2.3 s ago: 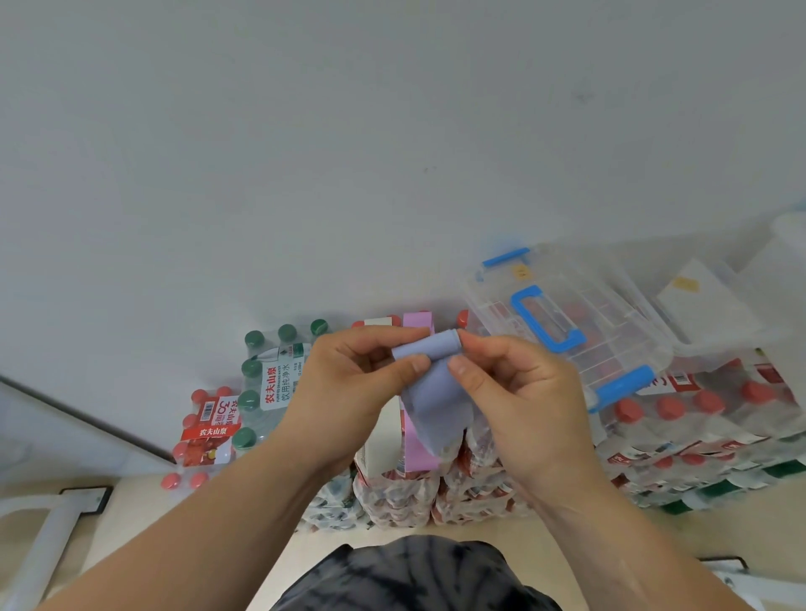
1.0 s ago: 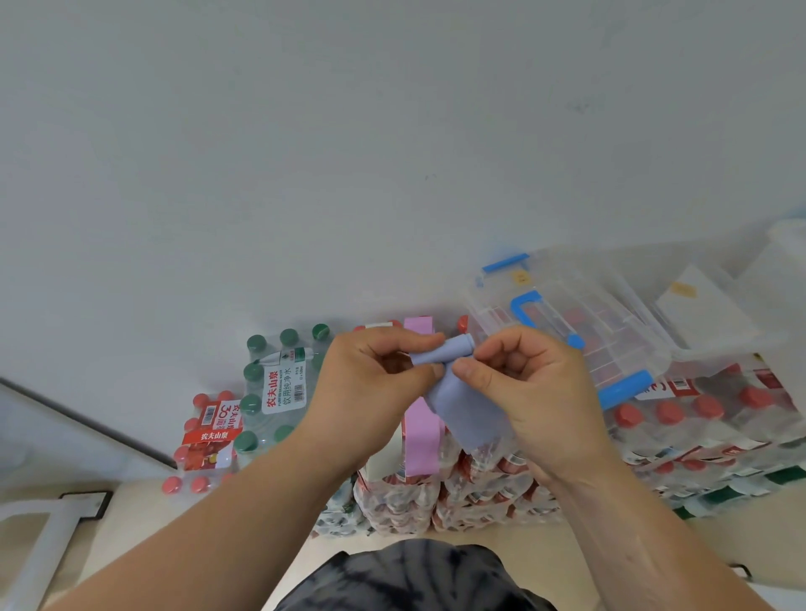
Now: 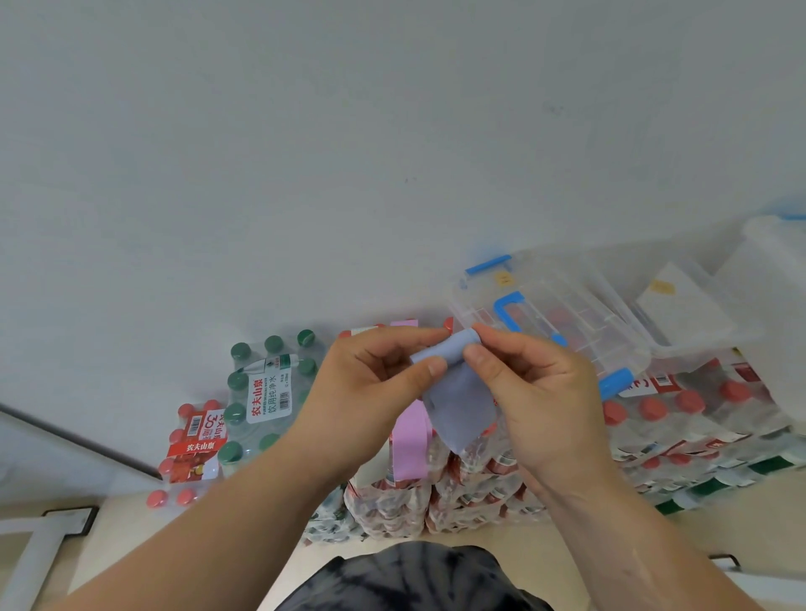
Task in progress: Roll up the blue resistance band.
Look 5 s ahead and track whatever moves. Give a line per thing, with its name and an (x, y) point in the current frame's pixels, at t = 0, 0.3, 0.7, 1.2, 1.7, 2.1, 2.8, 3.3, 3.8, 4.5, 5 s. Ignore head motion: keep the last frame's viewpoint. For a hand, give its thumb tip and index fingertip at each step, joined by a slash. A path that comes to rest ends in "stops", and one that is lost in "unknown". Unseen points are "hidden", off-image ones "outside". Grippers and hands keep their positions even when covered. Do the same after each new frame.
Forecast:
blue resistance band: (456, 388) (444, 389) (445, 395) (453, 413) (442, 395) (446, 397) (441, 389) (456, 400) (440, 386) (467, 397) (459, 394)
left hand: (441, 359)/(453, 327) (439, 359)/(448, 326) (434, 359)/(444, 335) (437, 374)/(450, 329) (412, 368)/(445, 343) (425, 377)/(433, 350) (404, 377)/(418, 359) (425, 367)/(416, 366) (399, 340)/(395, 350) (429, 370)/(438, 364) (440, 361)/(440, 340)
right hand: (476, 346)/(474, 317) (462, 347)/(459, 325) (459, 357)/(460, 326) (445, 356)/(455, 323) (443, 372)/(446, 358) (452, 373)/(446, 355) (456, 374)/(451, 361) (447, 372)/(453, 357) (446, 373)/(461, 359) (460, 361)/(464, 328) (448, 347)/(455, 335)

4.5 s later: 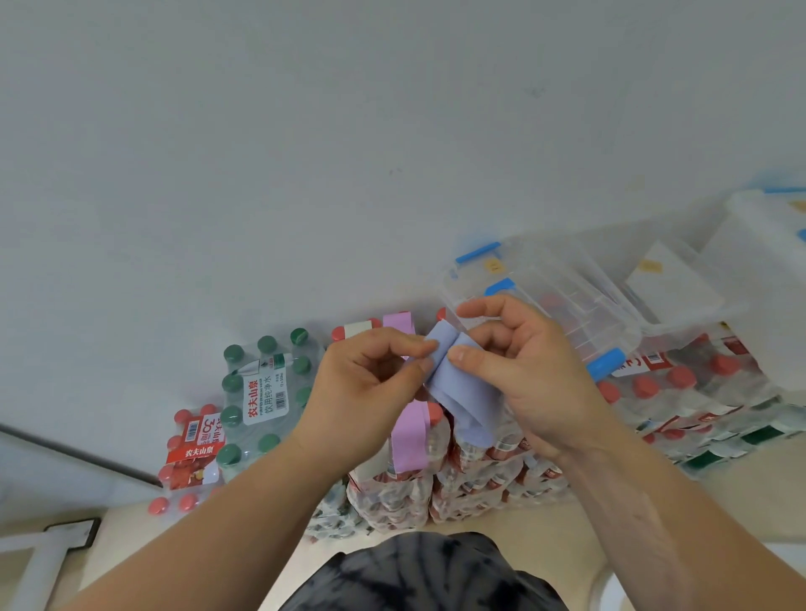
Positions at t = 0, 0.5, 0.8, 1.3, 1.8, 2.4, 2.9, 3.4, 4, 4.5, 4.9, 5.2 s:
blue resistance band: (462, 384) (453, 383) (446, 375) (447, 382) (443, 382) (365, 358) (351, 381) (409, 380) (643, 414) (759, 383) (779, 324) (765, 273)
left hand: (423, 360)/(431, 354) (433, 351)/(432, 329) (429, 350)/(439, 321) (436, 341)/(440, 322) (448, 345)/(452, 321) (364, 324)/(387, 311) (356, 354)/(367, 333) (404, 330)/(421, 336) (631, 379)/(659, 374) (753, 385)/(776, 357) (785, 307)/(786, 310) (752, 274)/(761, 270)
right hand: (453, 350)/(455, 316) (440, 336)/(447, 324) (445, 340)/(451, 321) (451, 347)/(470, 340) (452, 341)/(454, 346) (382, 328)/(391, 297) (365, 347)/(383, 332) (406, 390)/(434, 336) (663, 367)/(664, 355) (788, 383)/(797, 367) (801, 325)/outside (804, 257)/(795, 259)

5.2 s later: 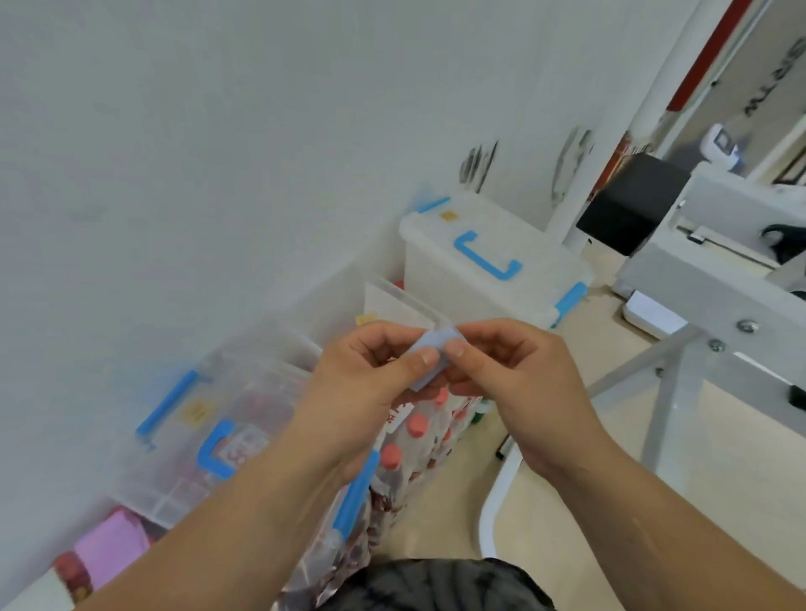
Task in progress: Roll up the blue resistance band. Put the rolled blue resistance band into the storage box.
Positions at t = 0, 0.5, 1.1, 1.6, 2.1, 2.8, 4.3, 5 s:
blue resistance band: (436, 353) (416, 330) (459, 319) (472, 310) (468, 324) (471, 315) (577, 301) (597, 283)
left hand: (428, 353)/(433, 343) (408, 317)/(420, 300) (476, 352)/(460, 271) (489, 328)/(472, 284) (472, 351)/(460, 300) (482, 351)/(480, 285) (526, 344)/(523, 316) (535, 321)/(527, 297)
right hand: (452, 342)/(450, 328) (425, 323)/(422, 313) (458, 297)/(452, 314) (478, 312)/(467, 310) (480, 314)/(475, 312) (492, 302)/(479, 300) (574, 296)/(569, 290) (590, 282)/(591, 273)

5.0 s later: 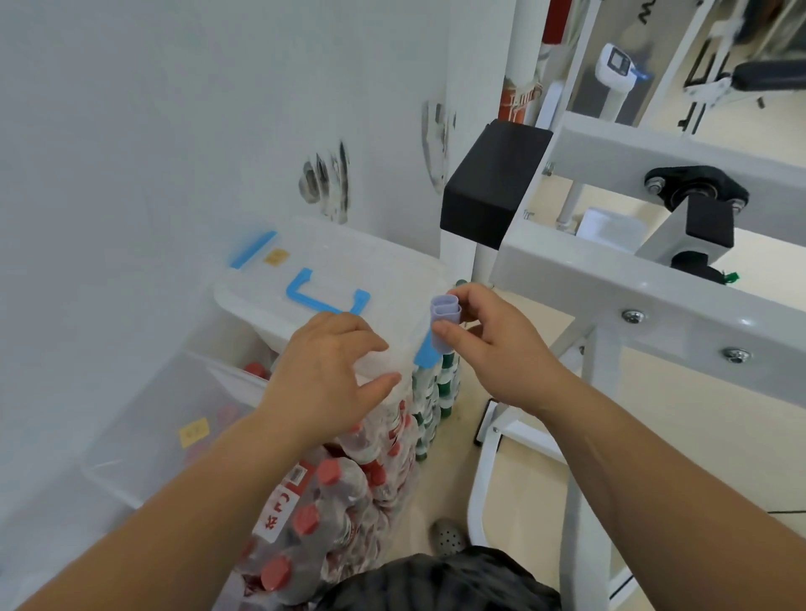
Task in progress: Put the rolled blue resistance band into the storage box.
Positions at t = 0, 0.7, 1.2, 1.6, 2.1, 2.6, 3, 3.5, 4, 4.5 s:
blue resistance band: (445, 319) (330, 268) (349, 287) (354, 290) (406, 279) (469, 324) (464, 338) (461, 342) (473, 295) (356, 349)
white storage box lid with blue handle: (338, 292) (338, 292) (338, 292) (338, 292) (355, 307) (365, 310) (357, 305) (350, 295) (293, 250) (161, 409)
left hand: (391, 377)/(378, 348) (278, 284)/(257, 250) (272, 274)/(264, 269) (253, 268)/(261, 280) (381, 336)/(375, 313) (389, 322)/(377, 323) (386, 301)/(365, 313) (406, 325)/(356, 297) (388, 255)/(299, 250) (289, 374)/(193, 384)
right hand: (437, 319)/(435, 308) (323, 265)/(327, 257) (339, 286)/(345, 276) (345, 289)/(349, 281) (397, 278)/(404, 268) (462, 322)/(466, 315) (457, 335)/(462, 325) (452, 334)/(458, 327) (469, 274)/(470, 272) (332, 348)/(341, 344)

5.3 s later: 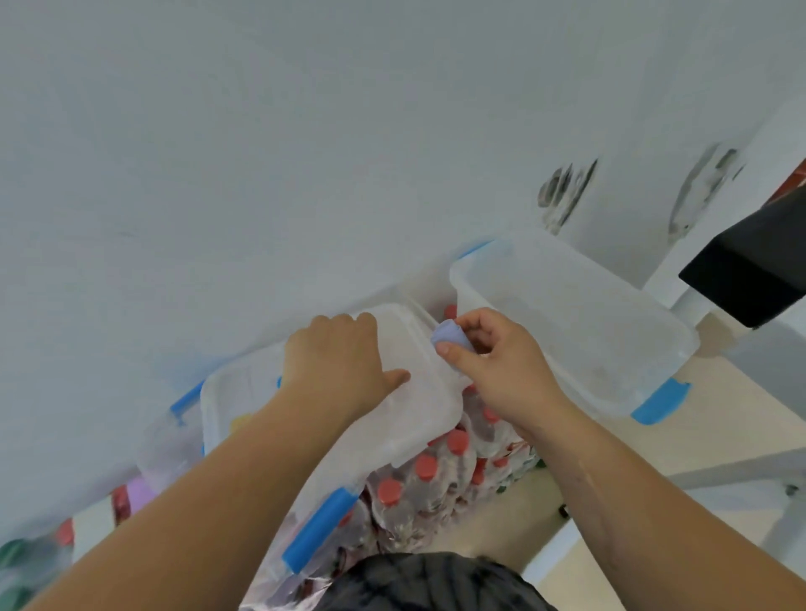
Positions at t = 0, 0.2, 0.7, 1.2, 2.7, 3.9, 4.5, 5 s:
blue resistance band: (452, 338) (496, 314) (607, 304) (505, 291) (468, 313) stops
white storage box lid with blue handle: (330, 406) (329, 415) (376, 407) stops
left hand: (409, 366)/(360, 337) (459, 337)/(417, 312) (546, 311)/(506, 260) (509, 323)/(464, 258) (500, 322)/(464, 265) (500, 323)/(461, 268) (503, 318)/(461, 267) (500, 324)/(465, 262)
right hand: (439, 343)/(447, 331) (481, 319)/(488, 308) (587, 305)/(601, 304) (498, 292)/(511, 293) (470, 328)/(465, 319) (474, 331)/(478, 321) (477, 330)/(474, 324) (488, 322)/(474, 323)

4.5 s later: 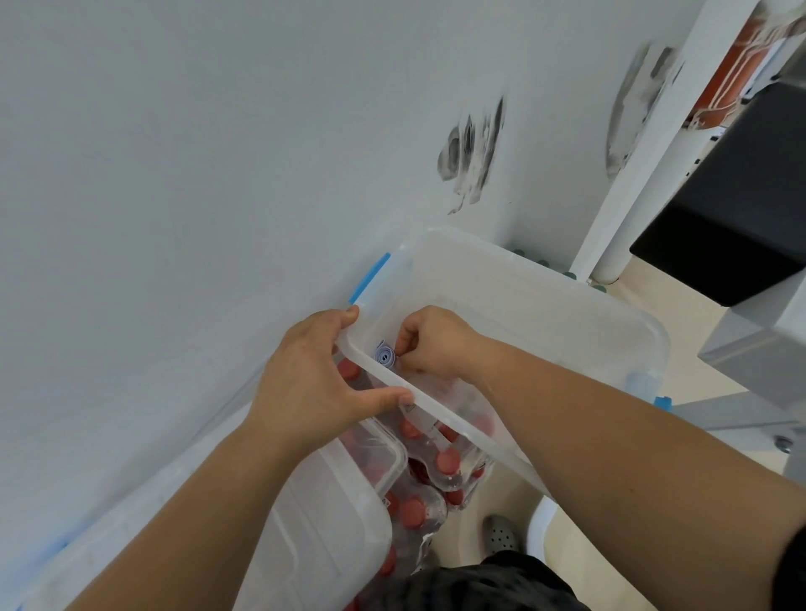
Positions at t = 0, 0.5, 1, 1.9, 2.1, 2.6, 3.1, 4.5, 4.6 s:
blue resistance band: (385, 355) (389, 353) (395, 354) (473, 370) (494, 374) (494, 374) hidden hidden hidden
white storage box lid with blue handle: (292, 535) (292, 535) (292, 535) (220, 566) (220, 573) (232, 549) (367, 401) (493, 343) (493, 342)
left hand: (415, 397)/(357, 306) (416, 396)/(359, 300) (414, 402)/(359, 299) (286, 439)/(243, 367) (258, 466)/(216, 400) (225, 500)/(193, 423) (311, 449)/(263, 354) (478, 404)/(453, 328) (478, 403)/(454, 327)
right hand: (407, 363)/(402, 354) (416, 350)/(401, 354) (421, 347)/(405, 349) (384, 307)/(383, 308) (298, 399)/(314, 380) (330, 408)/(343, 416) (536, 337)/(547, 343) (604, 395)/(644, 375) (609, 397)/(631, 395)

